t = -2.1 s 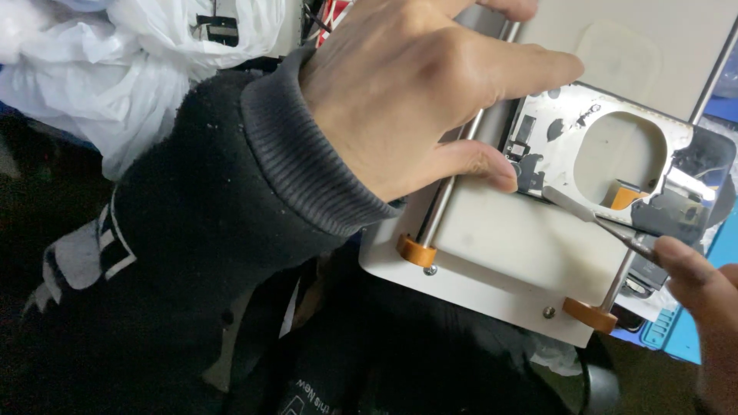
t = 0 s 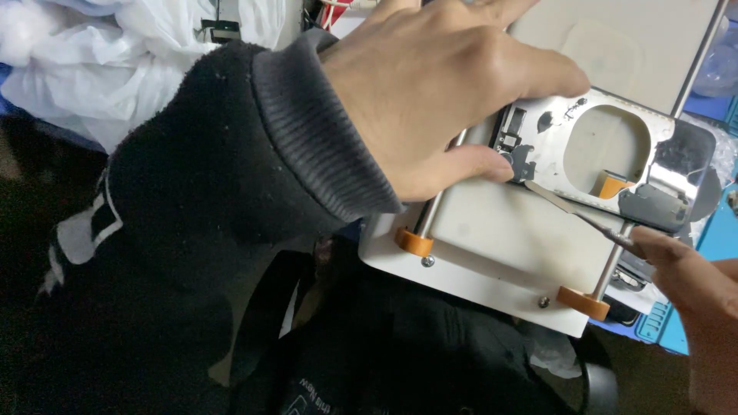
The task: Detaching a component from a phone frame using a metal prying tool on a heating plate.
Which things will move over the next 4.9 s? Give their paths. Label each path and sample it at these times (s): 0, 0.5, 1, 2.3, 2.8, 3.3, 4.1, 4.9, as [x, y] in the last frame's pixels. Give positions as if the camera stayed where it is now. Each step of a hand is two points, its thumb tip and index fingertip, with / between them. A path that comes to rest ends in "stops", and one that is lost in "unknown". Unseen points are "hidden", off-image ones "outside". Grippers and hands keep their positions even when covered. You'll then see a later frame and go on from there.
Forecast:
black and silver phone frame: [604, 157] [606, 162] [609, 156] [606, 148] [612, 153] [659, 152] [628, 161] [612, 151]
metal prying tool: hidden [594, 254] [630, 237] [639, 225] [658, 216] [677, 207] [636, 198] [623, 186]
left hand: [496, 170]/[567, 83] [501, 175]/[562, 82] [505, 170]/[583, 74] [496, 167]/[588, 32] [483, 176]/[548, 75] [519, 151]/[628, 31] [496, 174]/[530, 78] [500, 149]/[541, 72]

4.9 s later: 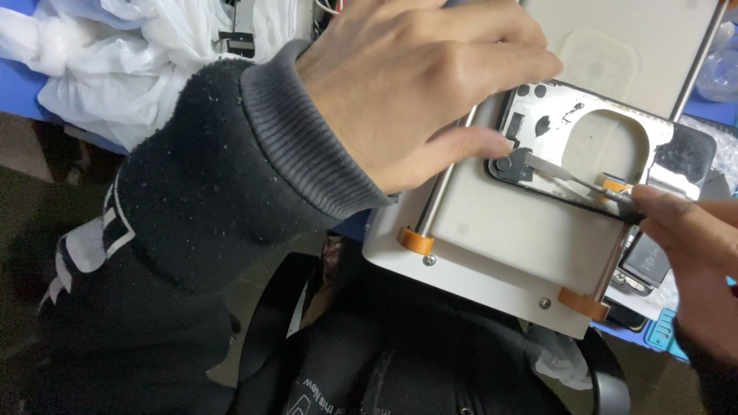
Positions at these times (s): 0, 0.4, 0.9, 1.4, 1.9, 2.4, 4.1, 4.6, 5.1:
black and silver phone frame: [602, 154] [591, 156] [589, 157] [586, 153] [591, 154] [605, 157] [593, 154] [594, 158] [599, 155]
left hand: [495, 152]/[535, 77] [493, 150]/[537, 78] [493, 156]/[539, 82] [485, 154]/[553, 96] [505, 164]/[569, 83] [506, 150]/[558, 48] [497, 159]/[546, 69] [499, 152]/[545, 72] [499, 146]/[545, 63]
right hand: [638, 220]/[643, 208] [646, 196]/[627, 223] [638, 219]/[640, 201] [631, 217]/[630, 196] [631, 224]/[635, 200] [641, 235]/[648, 223] unknown

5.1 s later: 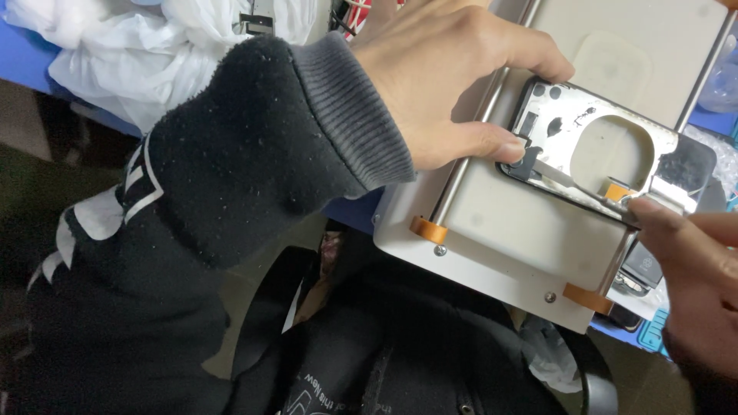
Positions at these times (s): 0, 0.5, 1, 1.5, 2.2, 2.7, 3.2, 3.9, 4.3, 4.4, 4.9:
black and silver phone frame: [607, 158] [599, 155] [594, 156] [589, 153] [588, 155] [588, 159] [587, 159] [582, 158] [579, 156] [579, 157] [583, 163]
metal prying tool: hidden [600, 208] [600, 205] [603, 193] [597, 204] [594, 211] [595, 213] [593, 213] [595, 213] [595, 212] [602, 211]
left hand: [507, 149]/[554, 69] [503, 149]/[547, 71] [498, 148]/[538, 71] [497, 143]/[536, 67] [498, 147]/[546, 54] [496, 149]/[545, 44] [495, 153]/[539, 46] [494, 151]/[535, 44] [492, 150]/[530, 44] [493, 149]/[531, 46] [497, 156]/[540, 40]

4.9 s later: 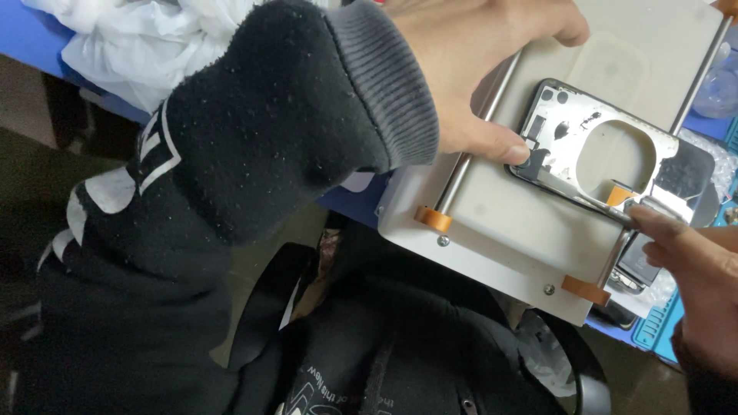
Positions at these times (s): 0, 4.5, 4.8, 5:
black and silver phone frame: [610, 163] [680, 56] [658, 55] [665, 62]
metal prying tool: [615, 213] hidden [651, 204] [650, 211]
left hand: [518, 151]/[575, 32] [632, 157]/[684, 93] [624, 164]/[682, 114] [615, 171]/[678, 125]

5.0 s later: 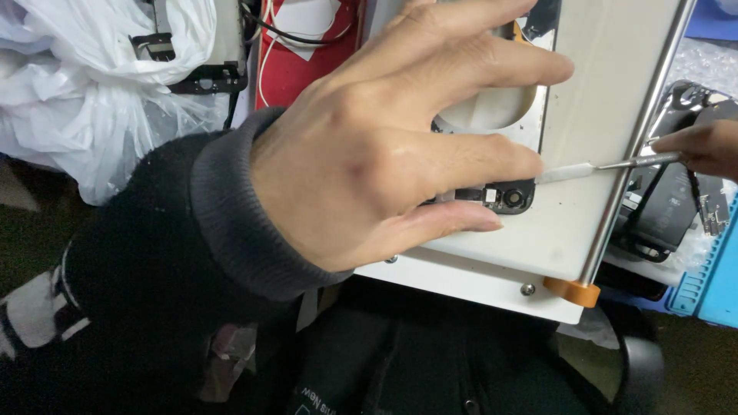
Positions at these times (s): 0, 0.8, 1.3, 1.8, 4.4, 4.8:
black and silver phone frame: [491, 90] [497, 88] [492, 87] [489, 70] [547, 92] [556, 183]
metal prying tool: [657, 158] [655, 167] [644, 170] [636, 162] [725, 182] outside
left hand: [470, 224]/[517, 170] [460, 221]/[472, 202] [468, 184]/[475, 186] [490, 195]/[476, 194] [485, 88]/[513, 50] [581, 160]/[551, 135]
right hand: [665, 150]/[666, 143] [671, 159]/[661, 160] [665, 170]/[653, 162] [657, 163]/[645, 146] [735, 199]/[723, 182] [724, 196]/[710, 206]

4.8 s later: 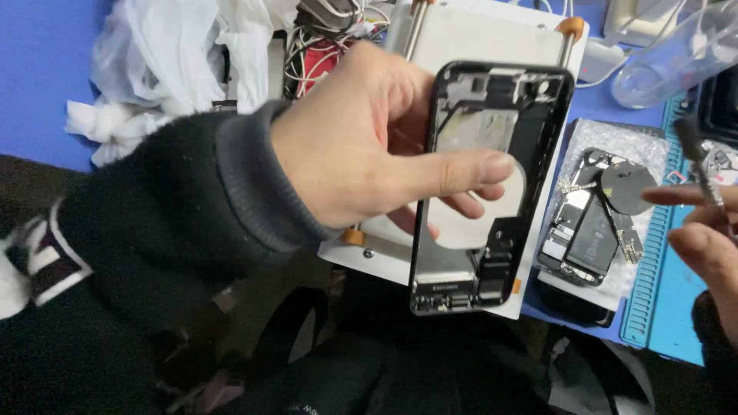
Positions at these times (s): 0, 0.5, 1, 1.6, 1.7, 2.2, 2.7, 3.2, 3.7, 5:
black and silver phone frame: [489, 190] [500, 213] [507, 221] [508, 226] [502, 222] [501, 184] [492, 203] [496, 204] [497, 214] [487, 178]
metal prying tool: [712, 196] [631, 154] [631, 161] [623, 168] [627, 168] [679, 123] [636, 48] [630, 38] [634, 52] [631, 31]
left hand: [495, 170]/[489, 159] [529, 144]/[530, 151] [560, 151]/[547, 171] [530, 169]/[533, 179] [512, 151]/[520, 166] [499, 157]/[512, 161] [494, 161]/[509, 167] [493, 164]/[511, 171] [493, 143]/[518, 144] [491, 145]/[506, 148]
right hand: [673, 223]/[667, 233] [569, 220]/[558, 217] [565, 229]/[567, 238] [562, 233]/[567, 243] [561, 230]/[566, 242] [579, 144]/[572, 134] [552, 129]/[555, 107] [565, 125]/[564, 104] [574, 137]/[570, 139] [547, 113]/[560, 104]

